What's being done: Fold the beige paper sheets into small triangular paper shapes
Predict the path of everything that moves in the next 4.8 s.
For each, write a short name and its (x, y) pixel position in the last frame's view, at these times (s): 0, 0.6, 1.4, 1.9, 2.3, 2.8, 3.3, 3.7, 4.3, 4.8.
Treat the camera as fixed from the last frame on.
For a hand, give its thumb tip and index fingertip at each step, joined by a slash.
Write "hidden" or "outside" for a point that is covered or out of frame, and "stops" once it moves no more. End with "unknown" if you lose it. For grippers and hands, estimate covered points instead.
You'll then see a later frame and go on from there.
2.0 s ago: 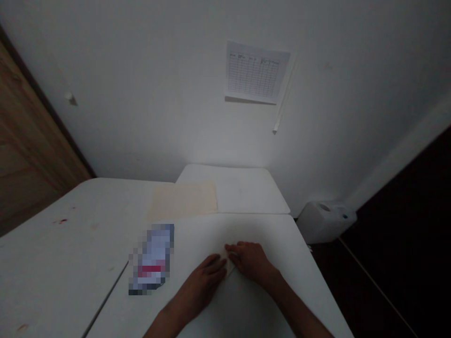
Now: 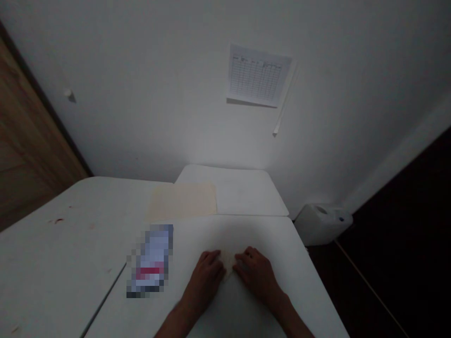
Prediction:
folded beige paper: (228, 262) (223, 253) (223, 247) (224, 245) (225, 245) (225, 245) (225, 243) (224, 243) (225, 243) (225, 247)
left hand: (220, 270)/(223, 271) (220, 263)/(221, 250) (219, 251)/(225, 249) (218, 252)/(225, 250) (221, 256)/(223, 250) (220, 254)/(224, 243) (219, 254)/(222, 241) (214, 248)/(216, 236) (208, 248)/(215, 236) (209, 254)/(216, 240)
right hand: (236, 266)/(235, 259) (232, 251)/(233, 250) (229, 251)/(223, 249) (231, 251)/(226, 250) (232, 252)/(226, 250) (228, 255)/(227, 249) (237, 250)/(233, 243) (241, 246)/(237, 241) (247, 243)/(241, 239) (247, 244)/(241, 240)

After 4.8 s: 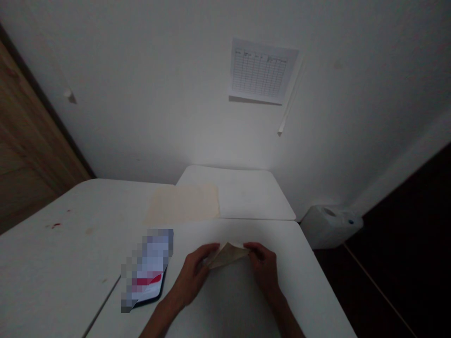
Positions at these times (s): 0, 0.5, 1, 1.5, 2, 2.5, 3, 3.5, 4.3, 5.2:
folded beige paper: (228, 254) (229, 257) (228, 260) (228, 261) (228, 263) (229, 261) (228, 263) (230, 261) (227, 265) (230, 264)
left hand: (211, 263)/(219, 247) (211, 265)/(220, 247) (214, 260)/(221, 250) (210, 264)/(220, 253) (214, 263)/(225, 252) (216, 265)/(225, 254) (205, 270)/(225, 254) (203, 274)/(227, 262) (213, 283)/(227, 267) (215, 283)/(228, 268)
right hand: (252, 251)/(245, 247) (247, 253)/(242, 248) (243, 256)/(238, 253) (244, 255)/(239, 257) (241, 258)/(234, 253) (245, 259)/(235, 253) (243, 259)/(235, 256) (243, 261)/(236, 262) (237, 273)/(229, 269) (240, 269)/(232, 257)

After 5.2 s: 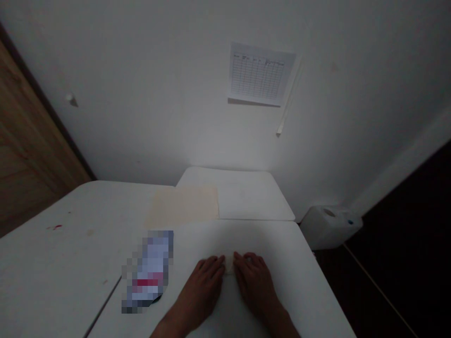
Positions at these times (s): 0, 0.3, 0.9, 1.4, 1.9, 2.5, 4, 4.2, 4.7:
left hand: (214, 283)/(228, 268) (221, 272)/(227, 270) (226, 266)/(230, 260) (229, 264)/(229, 274) (222, 259)/(224, 262) (219, 257)/(222, 262) (219, 270)/(224, 264) stops
right hand: (239, 269)/(231, 257) (243, 263)/(238, 261) (238, 260)/(238, 251) (236, 260)/(241, 258) (245, 251)/(248, 255) (234, 263)/(227, 261) (234, 265)/(225, 259) (235, 266)/(227, 259) (240, 264)/(234, 259)

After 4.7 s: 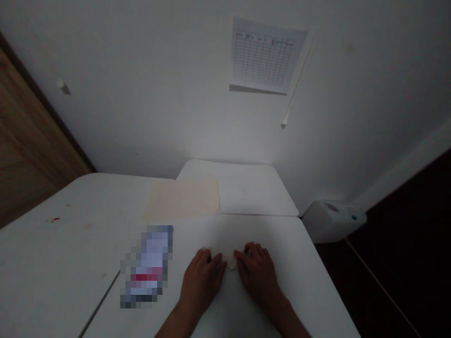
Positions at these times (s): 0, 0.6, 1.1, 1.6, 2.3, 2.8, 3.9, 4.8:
folded beige paper: (229, 260) (241, 258) (243, 258) (235, 258) (229, 258) (226, 260) stops
left hand: (221, 263)/(221, 258) (227, 262)/(238, 258) (228, 261)/(238, 259) (227, 264)/(236, 263) (219, 275)/(229, 271) (213, 279)/(228, 265) (218, 285)/(230, 261) (209, 298)/(216, 268)
right hand: (241, 260)/(235, 254) (250, 258)/(243, 251) (259, 265)/(257, 266) (240, 253)/(239, 259) (235, 264)/(239, 256) (235, 263)/(227, 257) (234, 264)/(226, 255) (241, 262)/(239, 251)

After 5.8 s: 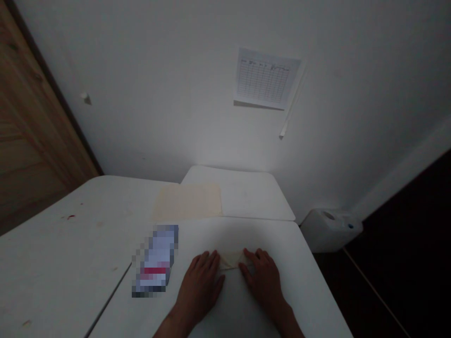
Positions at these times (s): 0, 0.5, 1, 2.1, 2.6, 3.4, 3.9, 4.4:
folded beige paper: (231, 260) (232, 257) (230, 250) stops
left hand: (220, 276)/(223, 258) (219, 258)/(223, 257) (216, 246)/(219, 242) (216, 254)/(219, 246) (214, 257)/(220, 246) (213, 251)/(216, 249) (215, 246)/(215, 256) (216, 249)/(217, 252)
right hand: (243, 264)/(244, 252) (247, 255)/(246, 249) (247, 246)/(244, 249) (252, 249)/(245, 254) (248, 254)/(244, 249) (253, 252)/(247, 251) stops

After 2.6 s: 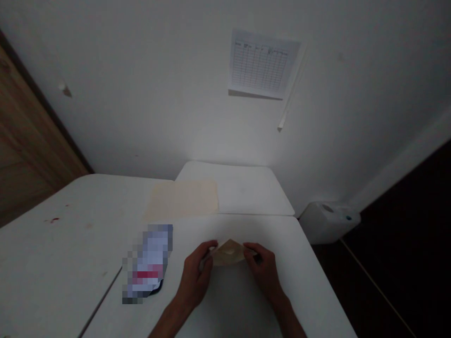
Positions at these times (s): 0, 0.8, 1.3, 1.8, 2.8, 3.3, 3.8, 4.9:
left hand: (212, 257)/(218, 245) (210, 250)/(213, 247) (212, 245)/(213, 254) (213, 248)/(214, 250) (211, 252)/(216, 252) (209, 252)/(211, 252) (211, 252)/(211, 257) (216, 255)/(211, 247)
right hand: (247, 251)/(243, 247) (252, 249)/(246, 248) (252, 249)/(246, 250) (252, 250)/(247, 255) (248, 251)/(244, 251) (248, 250)/(249, 260) (249, 250)/(253, 263) (250, 250)/(253, 263)

